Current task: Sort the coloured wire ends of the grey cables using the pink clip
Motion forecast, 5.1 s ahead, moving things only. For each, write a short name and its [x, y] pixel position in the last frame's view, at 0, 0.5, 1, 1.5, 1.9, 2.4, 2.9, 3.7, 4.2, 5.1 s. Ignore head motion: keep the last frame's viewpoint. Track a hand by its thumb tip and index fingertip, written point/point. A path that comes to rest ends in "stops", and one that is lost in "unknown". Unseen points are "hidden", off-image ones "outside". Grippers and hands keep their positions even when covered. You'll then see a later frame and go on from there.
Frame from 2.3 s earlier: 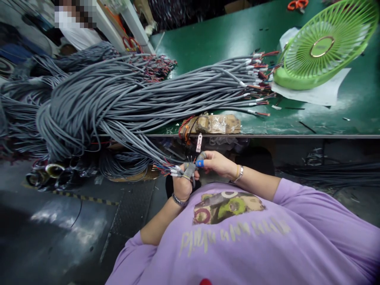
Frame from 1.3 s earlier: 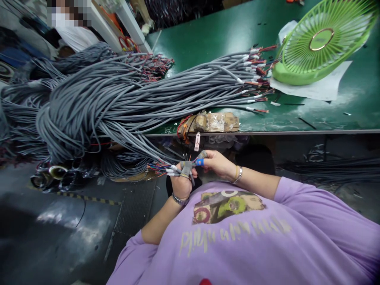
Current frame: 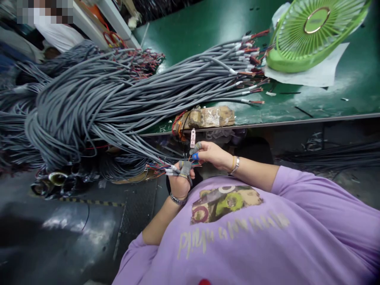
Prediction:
small bunch of grey cables with coloured wire ends: [171, 170] [168, 169] [170, 158] [174, 157] [172, 163] [171, 160] [173, 159] [170, 160] [174, 160] [169, 162]
left hand: [189, 162]/[191, 170] [188, 162]/[190, 168] [192, 154]/[192, 164] [194, 154]/[195, 161] [193, 157]/[194, 165] [192, 153]/[193, 159] [193, 153]/[194, 161] [189, 152]/[191, 159] [192, 152]/[193, 158] [185, 151]/[188, 159]
right hand: [194, 158]/[194, 153] [196, 146]/[198, 146] [194, 131]/[196, 142] [193, 125]/[188, 138] [194, 127]/[187, 141] [193, 129]/[189, 140] [194, 125]/[188, 139] [192, 129]/[190, 140] [192, 130]/[192, 139] [192, 128]/[189, 139]

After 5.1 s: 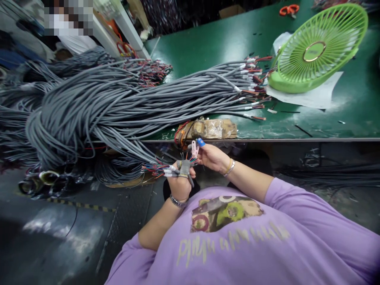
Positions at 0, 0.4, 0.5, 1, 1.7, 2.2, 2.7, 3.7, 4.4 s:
small bunch of grey cables with coloured wire ends: [169, 171] [171, 171] [172, 171] [176, 173] [175, 176] [173, 174] [175, 174] hidden [174, 178]
right hand: [195, 138]/[191, 148] [199, 139]/[196, 151] [198, 136]/[192, 150] [196, 135]/[191, 147] [199, 135]/[191, 147] [196, 139]/[191, 149] [198, 136]/[192, 148] [194, 158]/[195, 163] [197, 161]/[200, 163]

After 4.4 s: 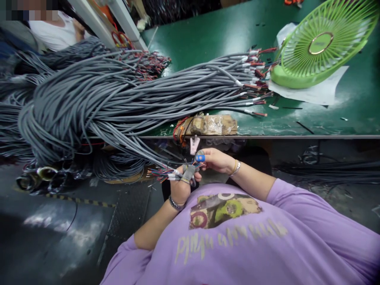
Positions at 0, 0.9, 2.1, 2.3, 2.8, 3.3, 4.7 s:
small bunch of grey cables with coloured wire ends: [173, 175] [177, 168] [178, 169] [178, 169] [181, 173] [180, 170] [174, 171]
left hand: [192, 166]/[197, 173] [194, 160]/[198, 166] [194, 160]/[197, 166] [194, 161]/[197, 167] [201, 169]/[202, 175] [199, 165]/[201, 170] [192, 166]/[196, 171]
right hand: [197, 157]/[199, 160] [197, 131]/[192, 147] [197, 131]/[192, 146] [199, 131]/[192, 146] [195, 166]/[198, 165] [201, 162]/[203, 161] [193, 165]/[199, 163]

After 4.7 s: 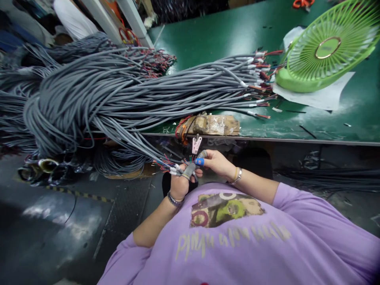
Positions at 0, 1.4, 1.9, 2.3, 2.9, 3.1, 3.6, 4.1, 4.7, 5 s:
small bunch of grey cables with coloured wire ends: [175, 169] [179, 170] [173, 169] [173, 160] [175, 158] [174, 159] [171, 160] [172, 159] [173, 164] [171, 163]
right hand: [194, 163]/[200, 162] [192, 164]/[196, 163] [202, 145]/[202, 153] [198, 131]/[189, 144] [200, 129]/[191, 143] [202, 129]/[192, 144] [200, 139]/[198, 146] [200, 132]/[193, 145] [201, 133]/[192, 145] [197, 138]/[193, 146]

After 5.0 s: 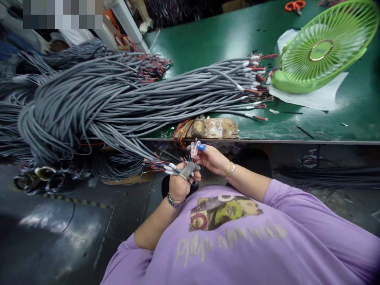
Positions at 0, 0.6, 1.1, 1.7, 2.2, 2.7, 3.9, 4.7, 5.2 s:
right hand: [196, 143]/[192, 150] [196, 139]/[191, 147] [197, 139]/[192, 148] [196, 142]/[192, 148] [194, 137]/[191, 148] [196, 135]/[190, 148] [199, 138]/[191, 148] [196, 142]/[199, 151] [198, 134]/[190, 147]

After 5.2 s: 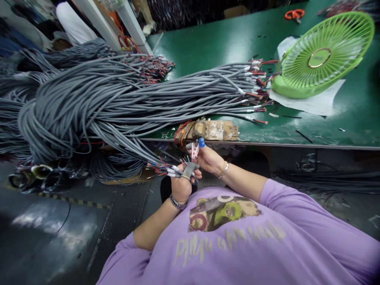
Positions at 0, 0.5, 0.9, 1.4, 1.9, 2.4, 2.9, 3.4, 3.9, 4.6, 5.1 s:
small bunch of grey cables with coloured wire ends: [172, 171] [171, 175] [169, 174] [173, 172] [173, 172] [173, 172] [175, 170] [174, 171] [174, 179] [184, 178] [186, 179]
right hand: [199, 135]/[190, 148] [203, 136]/[193, 152] [195, 145]/[194, 151] [198, 137]/[189, 151] [197, 139]/[191, 152] [196, 138]/[192, 149] [197, 138]/[191, 149] [198, 138]/[190, 150] [198, 140]/[191, 147] [198, 144]/[201, 151] [198, 136]/[191, 148]

